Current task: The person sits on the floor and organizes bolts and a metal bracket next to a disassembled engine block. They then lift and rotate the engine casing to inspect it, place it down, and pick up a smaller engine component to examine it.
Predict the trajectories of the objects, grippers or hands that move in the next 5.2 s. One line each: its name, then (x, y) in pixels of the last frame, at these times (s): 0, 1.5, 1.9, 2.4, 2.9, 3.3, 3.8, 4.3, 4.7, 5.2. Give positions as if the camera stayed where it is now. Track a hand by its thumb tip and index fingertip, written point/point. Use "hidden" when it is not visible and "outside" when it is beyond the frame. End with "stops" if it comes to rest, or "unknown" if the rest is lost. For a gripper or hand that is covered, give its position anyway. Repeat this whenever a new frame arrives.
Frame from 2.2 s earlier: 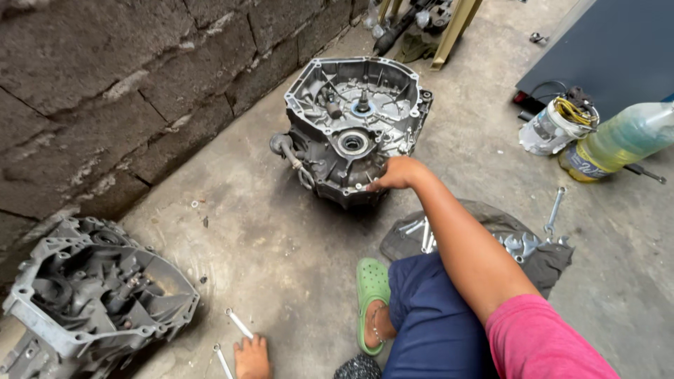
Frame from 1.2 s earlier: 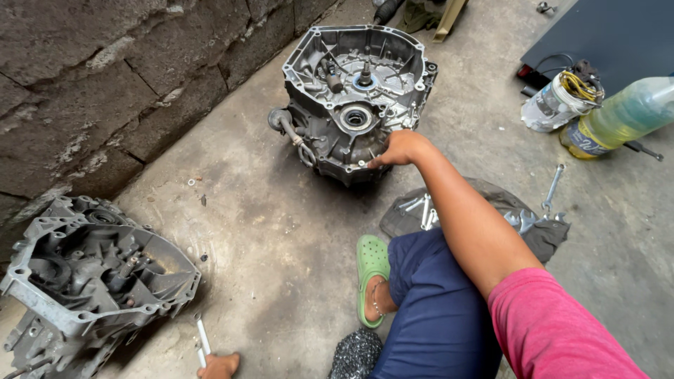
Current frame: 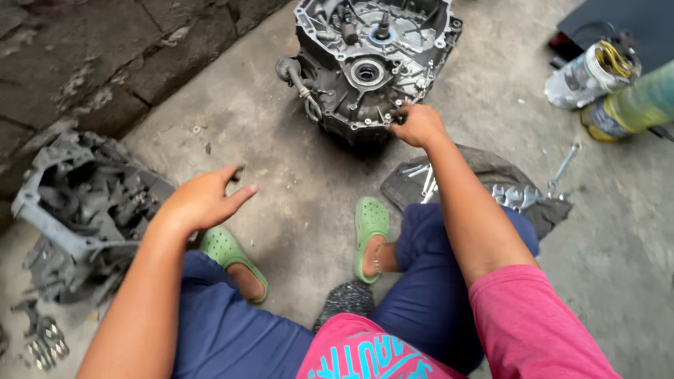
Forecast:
left hand: (254, 194)/(238, 169) (259, 192)/(243, 169) (254, 211)/(240, 186) (245, 203)/(228, 182) (254, 201)/(240, 179) (250, 199)/(234, 179) (261, 181)/(247, 169) (304, 64)/(310, 77) (300, 65)/(298, 81) (348, 141)/(348, 141)
right hand: (389, 128)/(394, 115) (412, 133)/(406, 112) (403, 135)/(406, 110) (402, 132)/(404, 113) (406, 108)/(415, 107) (402, 104)/(428, 98) (398, 102)/(379, 106) (393, 109)/(377, 114) (390, 111)/(376, 115) (432, 112)/(421, 117)

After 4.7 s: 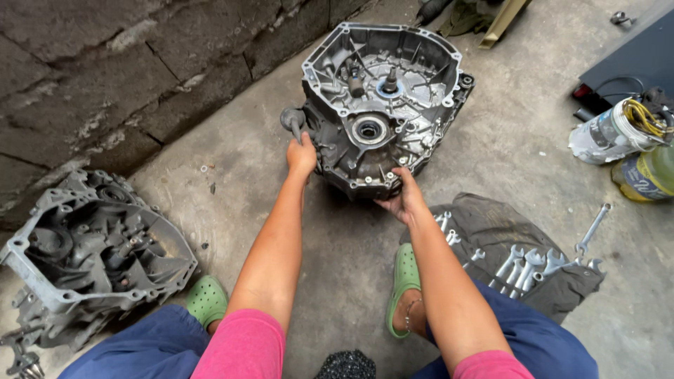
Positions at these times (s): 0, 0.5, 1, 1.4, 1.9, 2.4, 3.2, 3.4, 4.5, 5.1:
gearbox casing with central shaft: (381, 108) (369, 124) (367, 126) (365, 128) (365, 131) (366, 128) (365, 127) (364, 126) (364, 109) (357, 98)
left hand: (306, 119)/(304, 133) (351, 195)/(353, 193) (295, 149)/(274, 158) (304, 138)/(287, 139) (303, 140)/(286, 139) (304, 139)/(286, 137) (312, 159)/(289, 161) (311, 154)/(290, 155) (312, 148)/(291, 155) (311, 138)/(302, 157)
right hand: (397, 167)/(383, 168) (442, 169)/(431, 172) (452, 152)/(448, 155) (454, 152)/(450, 154) (454, 152)/(450, 155) (456, 153)/(451, 154) (455, 129)/(453, 133) (457, 131)/(453, 135) (465, 145)/(464, 151) (417, 82)/(443, 92)

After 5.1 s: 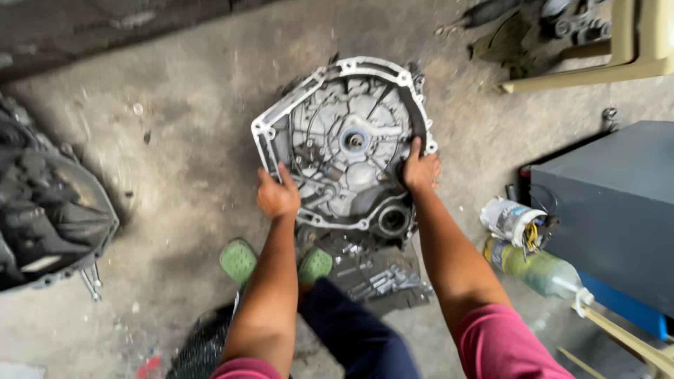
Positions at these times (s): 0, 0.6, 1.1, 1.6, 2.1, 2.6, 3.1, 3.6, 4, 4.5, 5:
gearbox casing with central shaft: (348, 149) (355, 155) (347, 159) (379, 139) (396, 132) (401, 114) (397, 118) (393, 119) (357, 125) (345, 128) (336, 133)
left hand: (282, 162)/(265, 169) (273, 160)/(264, 174) (269, 162)/(262, 181) (340, 77)/(319, 89) (364, 73)/(342, 84) (328, 120)/(310, 138) (324, 133)/(314, 155) (316, 135)/(301, 152) (263, 132)/(261, 150) (261, 136)/(259, 155) (258, 138)/(250, 156)
right hand: (416, 138)/(433, 150) (428, 151)/(418, 149) (368, 82)/(362, 78) (459, 98)/(452, 101) (477, 118)/(468, 110) (473, 37)/(447, 41) (461, 38)/(434, 43) (437, 35)/(420, 39) (419, 31)/(416, 26) (402, 38)/(409, 18) (390, 54)/(395, 27)

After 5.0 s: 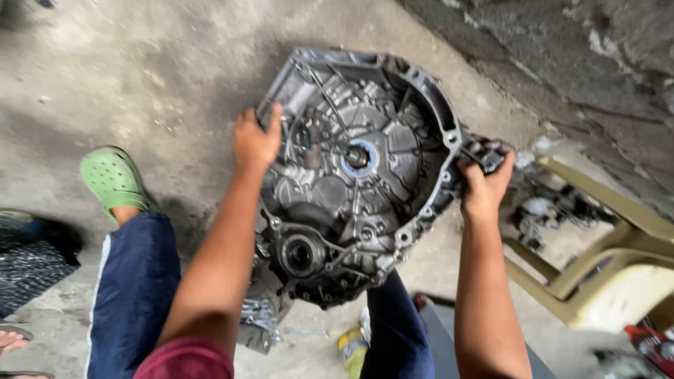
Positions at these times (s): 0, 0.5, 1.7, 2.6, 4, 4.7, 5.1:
gearbox casing with central shaft: (360, 174) (354, 163) (358, 148) (367, 151) (350, 132) (342, 121) (321, 127)
left hand: (286, 106)/(257, 110) (404, 201)/(391, 201) (356, 135)/(335, 119) (338, 132)/(301, 114) (374, 149)/(359, 149) (353, 106)/(349, 129) (266, 71)/(270, 99)
right hand: (465, 160)/(488, 145) (448, 140)/(475, 132) (464, 133)/(480, 115) (406, 196)/(387, 186) (419, 126)/(397, 110) (423, 138)/(411, 123) (427, 138)/(405, 136)

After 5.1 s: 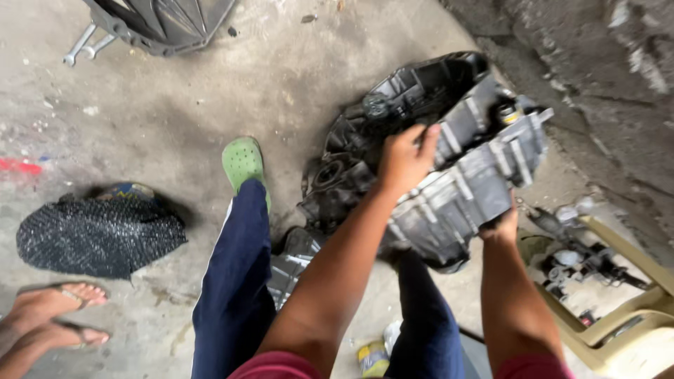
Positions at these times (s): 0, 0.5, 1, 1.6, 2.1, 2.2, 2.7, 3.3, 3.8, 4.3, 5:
gearbox casing with central shaft: (432, 166) (421, 166) (434, 179) (432, 182) (413, 165) (415, 162) (436, 165) (412, 181) (411, 200) (431, 196) (413, 183)
small cylindrical metal bracket: (376, 105) (376, 105) (320, 81) (159, 111) (142, 115) stops
left hand: (438, 129)/(425, 146) (413, 123)/(404, 124) (325, 96)/(339, 82) (175, 119)/(151, 106) (332, 195)/(307, 169) (329, 191)/(303, 166) (355, 227)/(335, 207) (314, 200)/(307, 177) (322, 199)/(315, 165) (357, 207)/(335, 171) (427, 271)/(394, 224)
right hand: (510, 187)/(486, 181) (512, 188)/(490, 176) (511, 204)/(496, 192) (513, 202)/(497, 193) (498, 191)/(479, 182) (498, 191)/(480, 181) (503, 158)/(482, 148) (482, 219)/(474, 209) (451, 254)/(445, 237) (459, 236)/(449, 221) (474, 212)/(459, 201)

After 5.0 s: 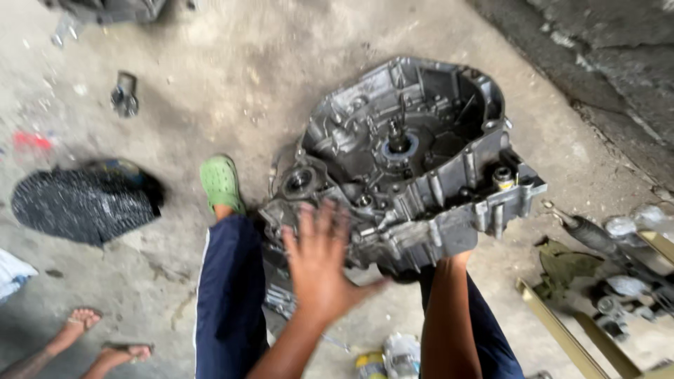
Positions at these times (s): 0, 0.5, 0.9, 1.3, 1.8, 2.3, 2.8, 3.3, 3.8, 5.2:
gearbox casing with central shaft: (405, 174) (385, 155) (366, 148) (326, 140) (276, 108) (268, 106) (250, 94) (247, 122) (237, 124) (262, 114)
left hand: (374, 272)/(331, 210) (325, 193)/(284, 180) (289, 171)/(255, 158) (227, 130)/(205, 124) (197, 102)/(195, 93) (188, 87)/(197, 94) outside outside/(229, 8) outside/(236, 0) (178, 132)/(148, 69)
right hand: (477, 212)/(460, 197) (478, 216)/(458, 202) (481, 201)/(462, 189) (462, 199)/(455, 208) (345, 181)/(362, 193) (299, 164)/(326, 173) (252, 174)/(273, 182) (211, 222)/(230, 219) (177, 226)/(186, 221) (164, 138)/(178, 143)

